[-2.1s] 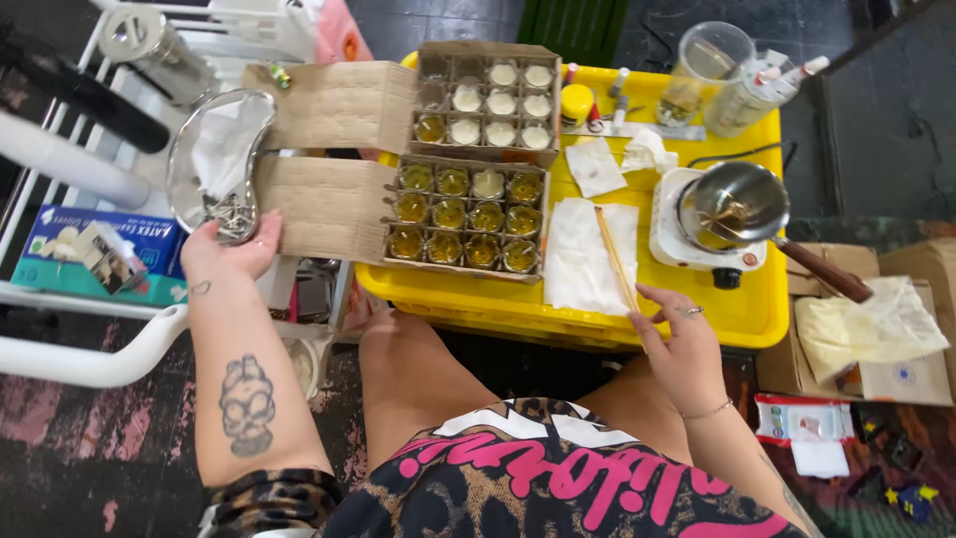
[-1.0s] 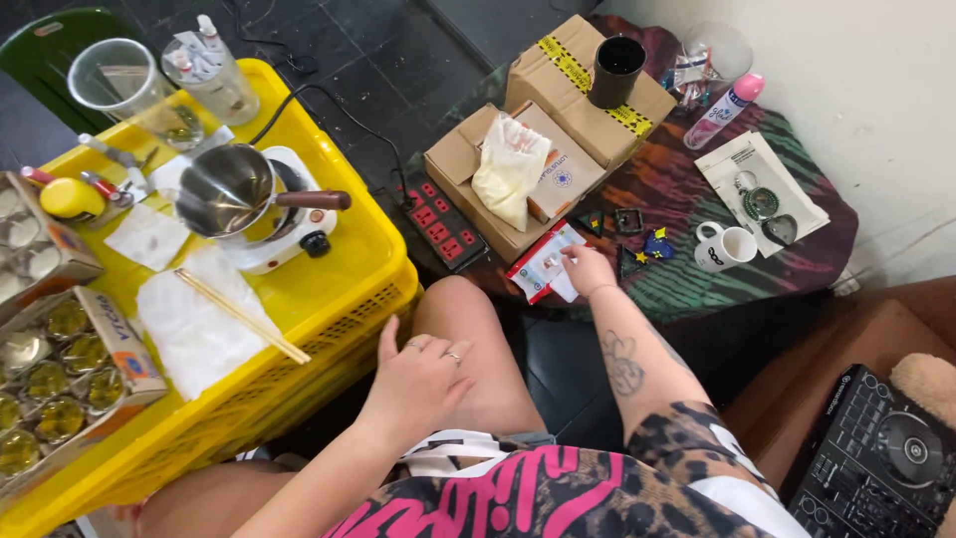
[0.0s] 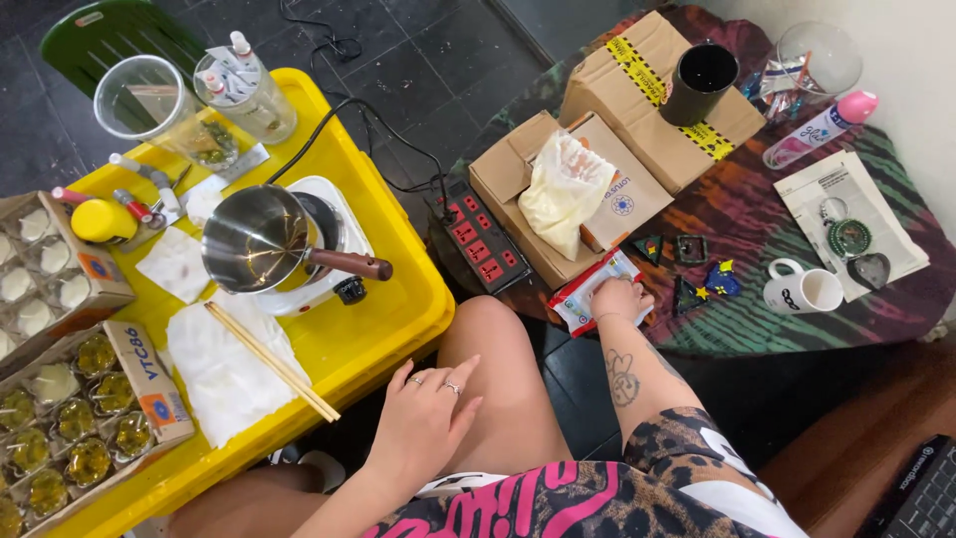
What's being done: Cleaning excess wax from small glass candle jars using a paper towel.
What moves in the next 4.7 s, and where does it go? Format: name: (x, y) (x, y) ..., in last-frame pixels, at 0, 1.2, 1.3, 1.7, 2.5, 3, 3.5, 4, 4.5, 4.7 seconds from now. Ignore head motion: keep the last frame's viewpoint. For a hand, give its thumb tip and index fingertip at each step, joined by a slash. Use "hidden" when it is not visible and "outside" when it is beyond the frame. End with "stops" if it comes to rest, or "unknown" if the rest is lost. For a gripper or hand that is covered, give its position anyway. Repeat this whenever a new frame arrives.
white wet wipe: hidden (365, 426) (321, 450) (265, 521) outside outside outside outside outside outside
left hand: (474, 403)/(470, 359) (354, 471)/(341, 455) (294, 493)/(277, 494) (225, 519)/(240, 495) outside outside outside outside outside outside
right hand: (600, 294)/(607, 293) (406, 410)/(396, 401) (360, 412)/(358, 404) (267, 513)/(265, 513) outside outside outside outside outside outside

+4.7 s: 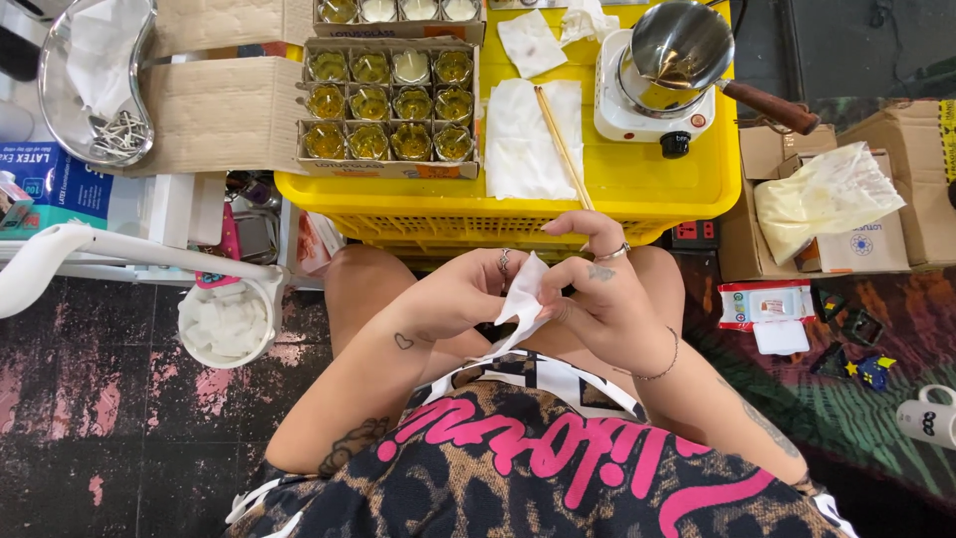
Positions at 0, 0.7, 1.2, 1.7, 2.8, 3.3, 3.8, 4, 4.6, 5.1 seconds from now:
white wet wipe: (523, 300) (532, 308) (537, 304) (543, 285) (519, 253) (522, 286) (541, 264) (486, 282) (529, 262) (531, 254)
pair of wooden chopsticks: (563, 146) (563, 146) (563, 146) (563, 146) (563, 146) (563, 146) (563, 146) (563, 146) (572, 143) (598, 102)
left hand: (530, 310)/(544, 293) (511, 291)/(517, 296) (519, 300)/(522, 305) (530, 279)/(538, 283) (481, 233)/(491, 234) (464, 235)/(482, 252) (490, 254)/(517, 256) (477, 285)/(497, 267) (540, 261)/(528, 246) (541, 251)/(535, 220)
right hand: (536, 313)/(549, 302) (562, 306)/(557, 318) (568, 310)/(556, 319) (561, 271)/(556, 267) (628, 224)/(594, 225) (574, 261)/(596, 250) (598, 227)/(615, 208) (624, 205)/(629, 193) (601, 225)/(606, 199) (658, 199)/(657, 159)

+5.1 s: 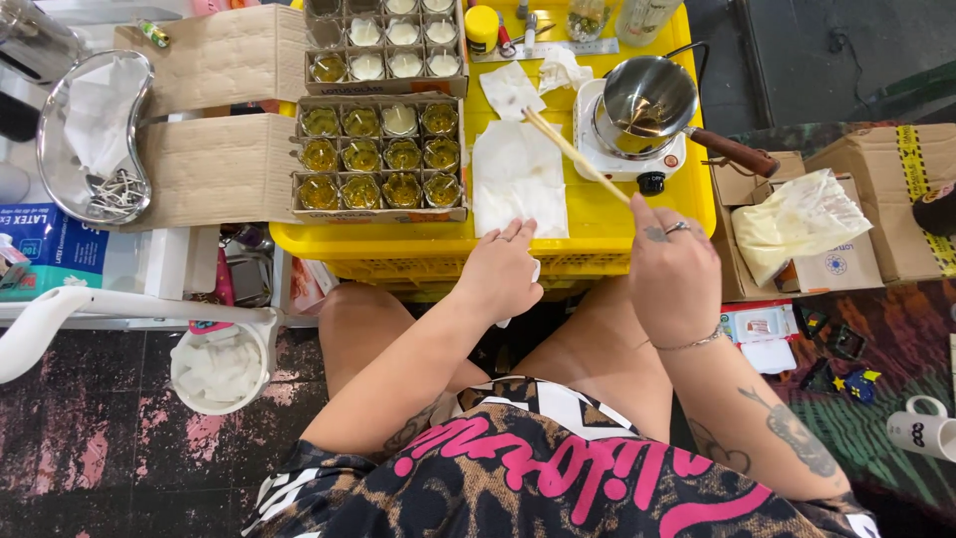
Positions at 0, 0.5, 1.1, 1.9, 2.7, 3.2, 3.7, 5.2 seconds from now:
white wet wipe: (523, 287) (527, 287) (532, 260) (533, 266) (540, 266) (542, 278) (556, 305) (530, 247)
small glass jar of white wax: (399, 4) (399, 4) (399, 4) (399, 4) (399, 4) (399, 4) (399, 4) (410, 29)
pair of wooden chopsticks: (578, 157) (725, 116) (713, 118) (722, 103) (713, 123) stops
left hand: (532, 283)/(525, 254) (534, 285)/(526, 262) (531, 263)/(515, 269) (533, 273)/(513, 285) (543, 269)/(537, 267) (552, 262)/(552, 263) (524, 299)/(545, 288) (422, 46)/(387, 22)
right hand: (640, 234)/(636, 197) (835, 168)/(823, 160) (775, 141)/(769, 130) (776, 108)/(791, 81) (802, 115)/(866, 71) (576, 256)/(540, 223) (567, 221)/(526, 257) (557, 230)/(522, 229)

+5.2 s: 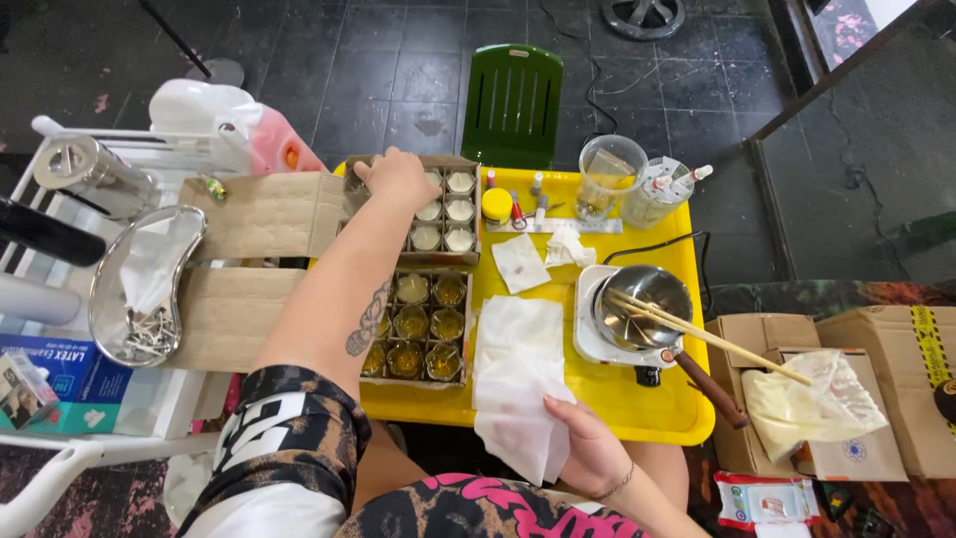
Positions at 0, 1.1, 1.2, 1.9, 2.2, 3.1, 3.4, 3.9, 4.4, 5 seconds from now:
white wet wipe: (523, 415) (528, 412) (530, 407) (513, 424) (519, 450) (553, 436) (555, 416) (529, 394) stops
small glass jar of white wax: (429, 182) (426, 148) (436, 164) (495, 474) (486, 491) (493, 437) (501, 434) (490, 453) (492, 461) (494, 461)
steel saucepan with wooden handle: (644, 308) (644, 308) (644, 308) (644, 308) (644, 308) (644, 308) (644, 308) (644, 308) (646, 300) (655, 291)
left hand: (439, 194)/(410, 171) (432, 162)/(402, 147) (440, 178)/(418, 152) (520, 432)/(499, 368) (511, 431)/(492, 377) (508, 409)/(490, 356) (515, 417)/(506, 367) (493, 427)/(496, 371) (497, 439)/(498, 382) (496, 440)/(497, 384)
right hand: (552, 396)/(518, 385) (558, 395)/(524, 382) (556, 388)/(521, 374) (580, 371)/(497, 350) (588, 403)/(501, 369) (607, 402)/(564, 386) (602, 387)/(561, 370) (605, 373)/(601, 378) (732, 379)/(731, 372) (740, 346)/(758, 346)

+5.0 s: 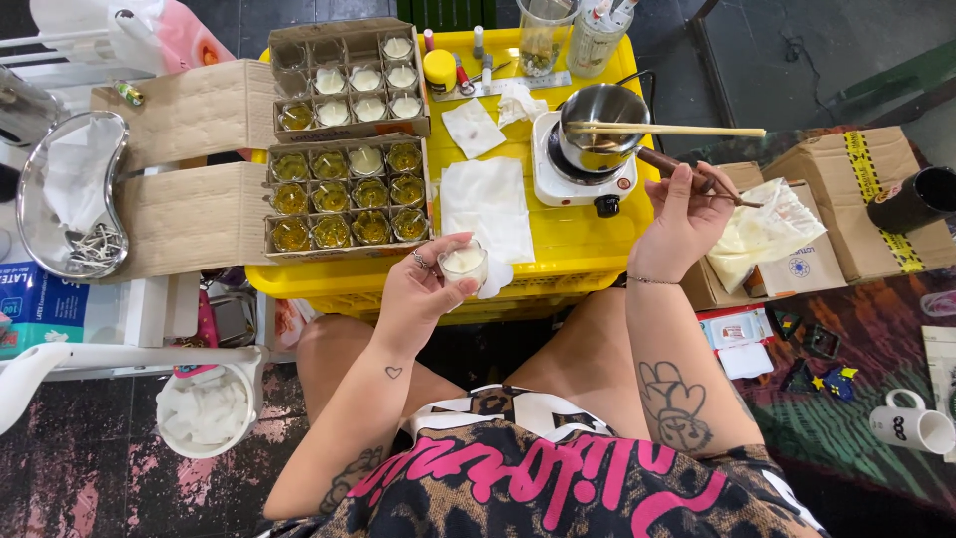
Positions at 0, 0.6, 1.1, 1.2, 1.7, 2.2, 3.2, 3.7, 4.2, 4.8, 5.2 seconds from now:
white wet wipe: (496, 239) (496, 239) (496, 239) (496, 239) (520, 276) (511, 325) (521, 249) (539, 260) (536, 257) (526, 281) (524, 262)
small glass jar of white wax: (463, 263) (463, 260) (465, 259) (465, 258) (491, 261) (495, 293) (486, 273) (484, 284) (471, 270) stops
left hand: (470, 286)/(466, 240) (470, 283)/(466, 239) (472, 281)/(469, 236) (472, 280)/(469, 235) (498, 295)/(503, 229) (501, 329)/(507, 264) (483, 281)/(470, 217) (475, 295)/(482, 231) (481, 300)/(447, 218) (482, 286)/(450, 230) (483, 287)/(461, 235)
right hand: (685, 171)/(701, 169) (675, 170)/(696, 165) (661, 176)/(680, 173) (654, 179)/(672, 181) (591, 237)/(482, 245) (549, 241)/(466, 277) (528, 255)/(537, 206) (549, 257)/(556, 217) (565, 233)/(562, 193) (548, 266)/(560, 217) (565, 223)/(506, 219)

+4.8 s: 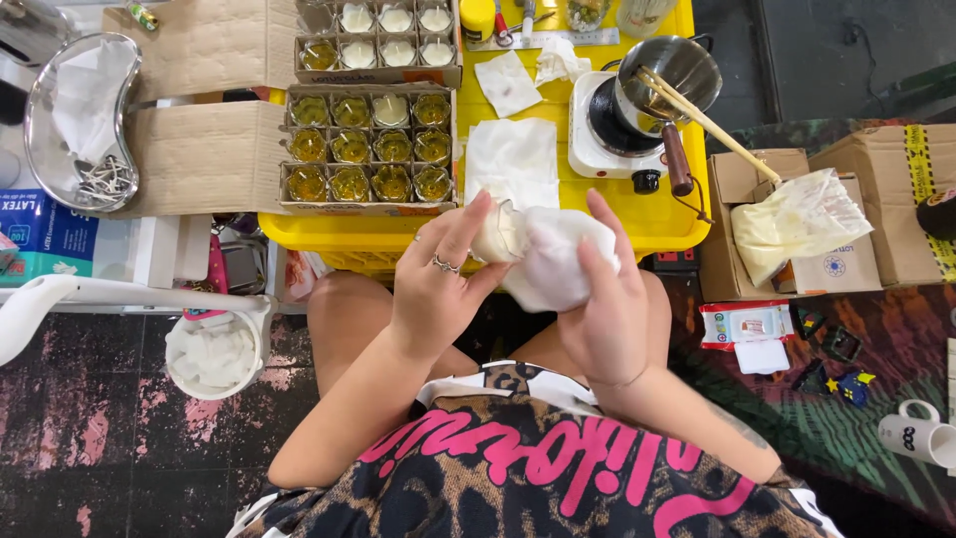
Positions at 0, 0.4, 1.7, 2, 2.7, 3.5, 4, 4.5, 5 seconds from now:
white wet wipe: (559, 257) (559, 236) (536, 268) (545, 264) (531, 276) (543, 248) (528, 270) (539, 268) (546, 241)
small glass jar of white wax: (499, 233) (504, 237) (497, 244) (508, 239) (512, 239) (506, 242) (511, 237) (511, 250) (503, 238)
left hand: (511, 258)/(485, 196) (511, 259)/(496, 202) (508, 279)/(472, 166) (509, 261)/(501, 206) (502, 257)/(520, 240) (497, 253)/(483, 239) (502, 255)/(517, 246) (496, 256)/(498, 258) (506, 250)/(477, 238)
right hand: (584, 243)/(602, 189) (608, 197)/(543, 187) (528, 246)/(526, 209) (546, 240)/(540, 208) (543, 236)/(533, 210) (571, 217)/(554, 181) (539, 237)/(555, 197) (555, 251)/(568, 208) (578, 217)/(592, 199)

